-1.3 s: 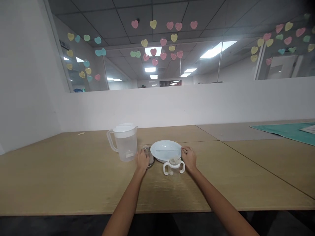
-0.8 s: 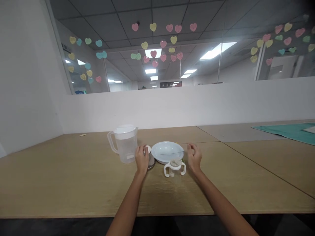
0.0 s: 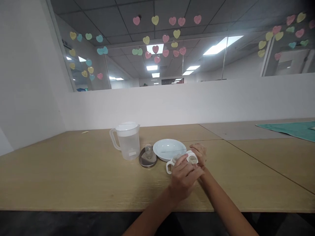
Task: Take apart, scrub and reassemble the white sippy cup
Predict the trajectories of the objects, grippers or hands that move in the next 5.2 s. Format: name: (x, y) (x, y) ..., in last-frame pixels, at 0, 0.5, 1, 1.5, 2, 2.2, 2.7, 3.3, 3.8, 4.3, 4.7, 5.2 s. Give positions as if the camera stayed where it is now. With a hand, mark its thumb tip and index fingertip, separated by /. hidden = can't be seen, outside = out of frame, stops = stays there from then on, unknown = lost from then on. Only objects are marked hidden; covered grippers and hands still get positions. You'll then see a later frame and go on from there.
white sippy cup lid with spout: (191, 158) (191, 152) (184, 154) (178, 156) (176, 155) (176, 155) (175, 155) stops
left hand: (196, 171)/(202, 175) (181, 159)/(183, 156) (178, 159)/(175, 151) (176, 163)/(173, 149) (180, 166)/(169, 146) (179, 166)/(169, 147) (177, 166)/(172, 148) (178, 166)/(173, 151) (177, 166)/(172, 150) (177, 166)/(170, 149) (176, 166)/(169, 149) (154, 152)/(151, 143)
right hand: (193, 161)/(188, 151) (186, 152)/(189, 147) (180, 156)/(184, 147) (176, 158)/(176, 153) (178, 158)/(174, 155) (176, 157)/(173, 155) (175, 155)/(174, 147) (180, 156)/(176, 153) (182, 161)/(178, 158) (181, 156)/(179, 149) (175, 159)/(173, 150) (173, 160)/(174, 155)

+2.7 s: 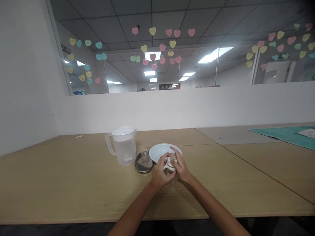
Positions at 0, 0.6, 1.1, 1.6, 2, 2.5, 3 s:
left hand: (173, 171)/(168, 153) (174, 171)/(169, 156) (174, 171)/(168, 155) (173, 172)/(166, 154) (172, 171)/(165, 154) (150, 157)/(148, 148) (150, 166)/(143, 151)
right hand: (171, 160)/(170, 151) (176, 161)/(172, 157) (178, 166)/(174, 163) (177, 161)/(175, 154) (171, 164)/(169, 155) (169, 165)/(171, 160) (170, 164)/(170, 159)

